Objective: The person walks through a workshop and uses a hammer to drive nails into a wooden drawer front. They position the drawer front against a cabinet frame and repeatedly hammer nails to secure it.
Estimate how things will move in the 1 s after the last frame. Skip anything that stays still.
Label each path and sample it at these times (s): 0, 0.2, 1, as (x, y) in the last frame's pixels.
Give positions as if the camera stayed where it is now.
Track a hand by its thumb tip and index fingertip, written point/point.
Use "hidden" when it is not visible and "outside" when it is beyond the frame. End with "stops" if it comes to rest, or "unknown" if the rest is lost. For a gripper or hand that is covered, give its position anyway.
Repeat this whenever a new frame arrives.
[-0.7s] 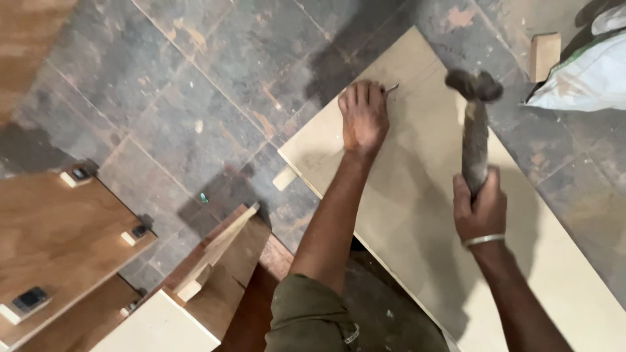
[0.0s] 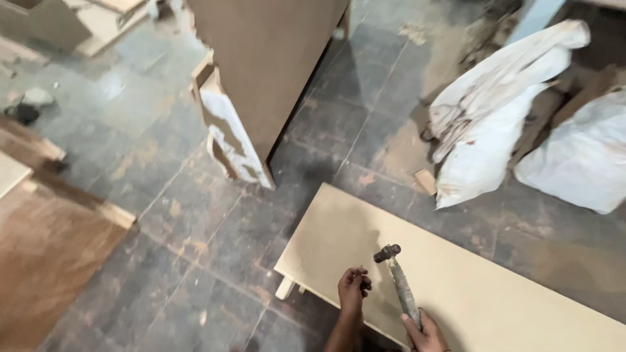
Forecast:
ball-peen hammer with worn handle: (402, 286) (422, 293) outside
small metal nail: (364, 271) (391, 271) hidden
left hand: (360, 276)/(365, 274) (387, 275)/(397, 276) outside
right hand: (404, 317)/(407, 315) (422, 329)/(422, 326) outside

